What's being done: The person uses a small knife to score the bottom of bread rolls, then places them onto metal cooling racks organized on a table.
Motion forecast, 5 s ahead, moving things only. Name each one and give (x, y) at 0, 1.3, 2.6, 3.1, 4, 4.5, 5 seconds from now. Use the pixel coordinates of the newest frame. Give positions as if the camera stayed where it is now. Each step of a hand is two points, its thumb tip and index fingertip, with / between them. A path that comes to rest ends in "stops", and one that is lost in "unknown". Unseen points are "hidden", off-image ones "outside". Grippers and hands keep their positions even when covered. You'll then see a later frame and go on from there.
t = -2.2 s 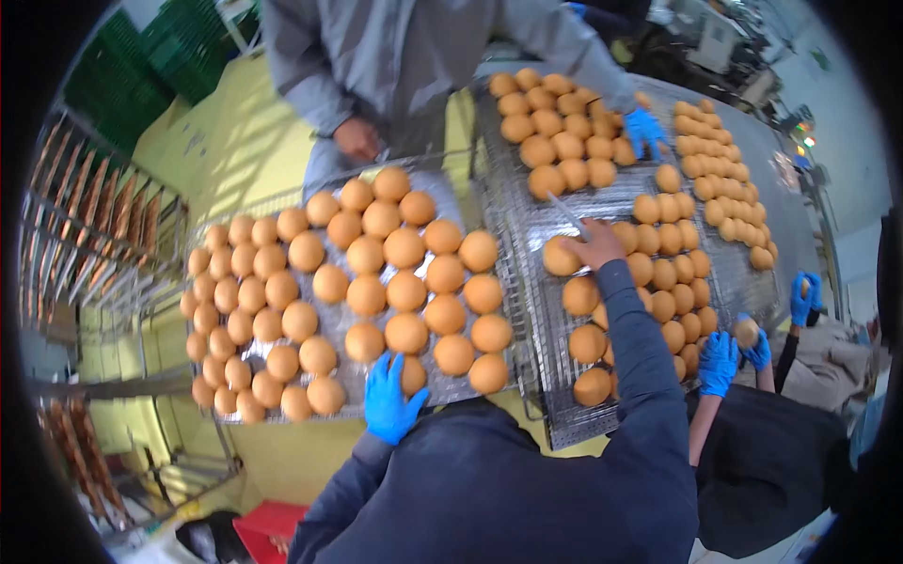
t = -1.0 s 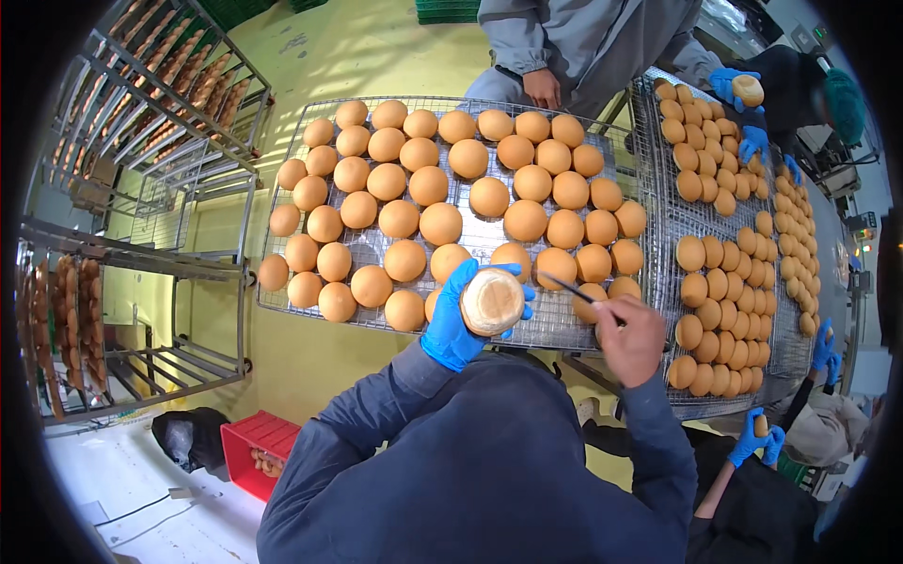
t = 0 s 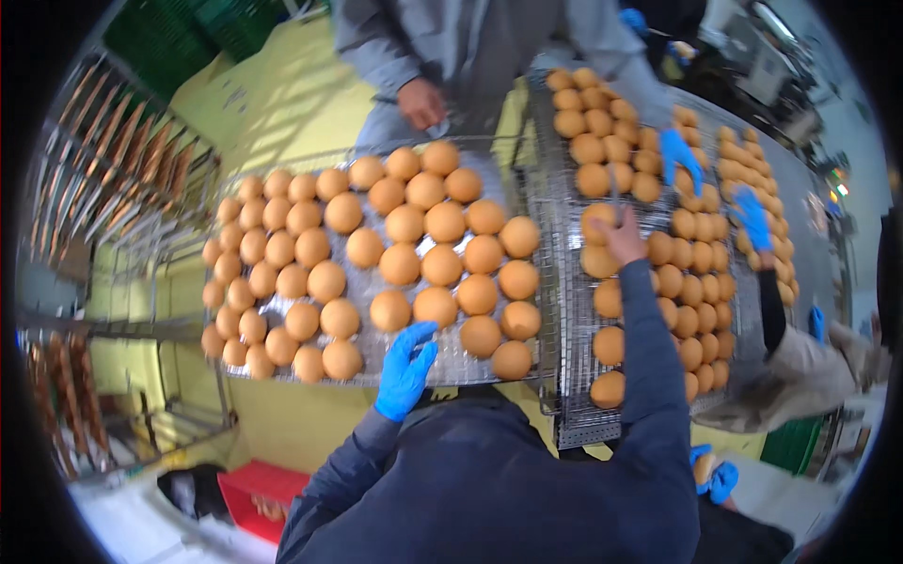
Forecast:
small knife: (617, 200) (426, 331) (459, 364) (563, 379) (463, 379) (394, 374) (450, 350)
round bread roll: (391, 310) (369, 354) (416, 344) (550, 305) hidden hidden hidden
round bread roll: (435, 307) (435, 307) (435, 307) (435, 307) (412, 335) (379, 344) (403, 361)
left hand: (432, 350)/(429, 329) (340, 334)/(376, 323) (392, 324)/(424, 315) (484, 348)/(480, 310) (373, 308)/(418, 303) (342, 315)/(383, 313) (386, 330)/(419, 335)
right hand: (583, 220)/(604, 208) (434, 355)/(439, 356) (476, 360)/(480, 360) (552, 313)/(548, 302) (477, 358)/(479, 361) (429, 371)/(436, 375) (472, 370)/(479, 368)

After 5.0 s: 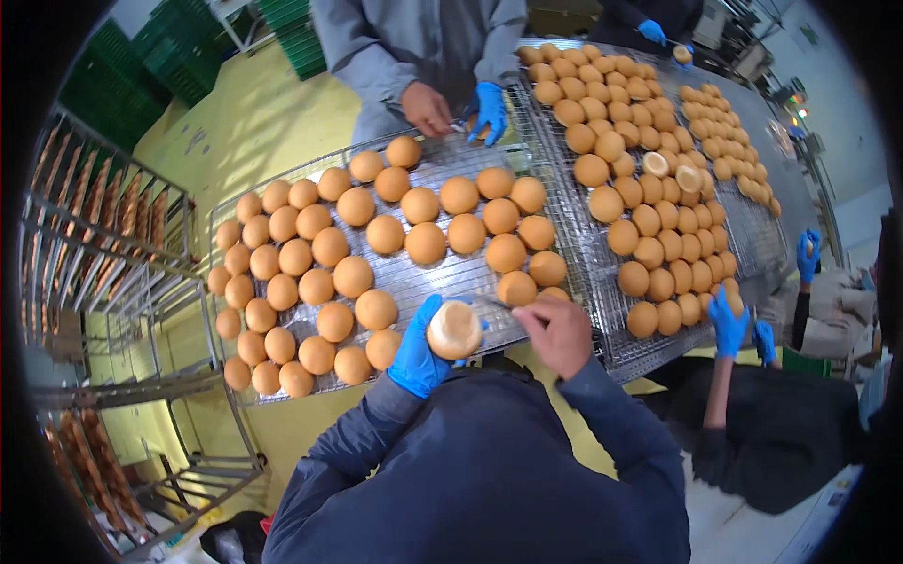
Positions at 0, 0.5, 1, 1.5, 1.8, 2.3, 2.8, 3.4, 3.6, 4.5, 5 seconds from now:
small knife: (501, 306) (626, 294) (540, 342) (494, 349) (460, 353) (500, 334) (570, 306) (569, 324) (553, 329) (533, 328) (519, 294)
round bread roll: (454, 330) (608, 246) hidden hidden hidden hidden hidden hidden hidden hidden hidden
round bread roll: (516, 289) (516, 289) (485, 304) (447, 329) (439, 337) (486, 338) (531, 303) (510, 314) (506, 318) hidden hidden
round bread roll: (505, 254) (505, 254) (505, 254) (505, 254) (505, 254) (505, 254) (505, 254) (505, 254) (505, 254) (495, 289) (465, 312)
left hand: (434, 300)/(466, 300) (525, 316)/(531, 283) (472, 287)/(489, 280) (412, 301)/(455, 299) (404, 308)/(446, 307) (471, 340)/(471, 316) (547, 328)/(539, 282) (531, 334)/(531, 293) (527, 339)/(523, 300) (501, 297)/(495, 263) (441, 285)/(476, 282)
right hand: (527, 320)/(531, 318) (608, 287)/(601, 283) (548, 324)/(541, 327) (499, 337)/(504, 338) (505, 338)/(505, 340) (489, 346)/(494, 339) (579, 311)/(569, 314) (589, 327)/(595, 332) (581, 330)/(586, 331) (533, 343)/(534, 334) (536, 310)/(541, 319)

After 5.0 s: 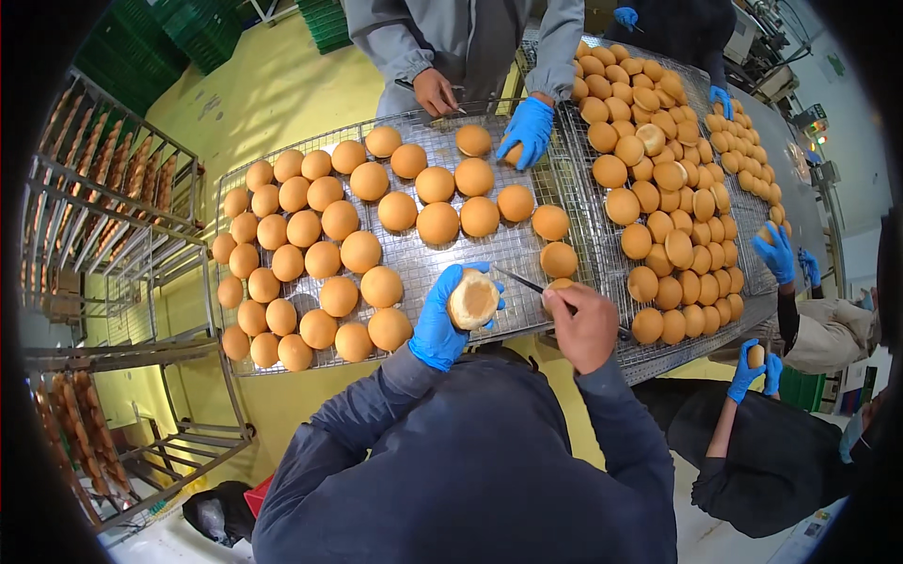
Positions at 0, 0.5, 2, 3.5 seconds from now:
small knife: (529, 285) (575, 309) (596, 279) (523, 261)
round bread roll: (559, 295) (559, 295) (452, 298) hidden
round bread roll: (559, 259) (559, 259) (559, 259) (469, 313)
left hand: (451, 269)/(485, 269) (449, 270)/(492, 274) (428, 282)/(469, 280) (429, 297)/(463, 288)
right hand: (545, 303)/(548, 312) (558, 316)/(556, 318) (570, 290)/(588, 274) (523, 291)/(519, 295)

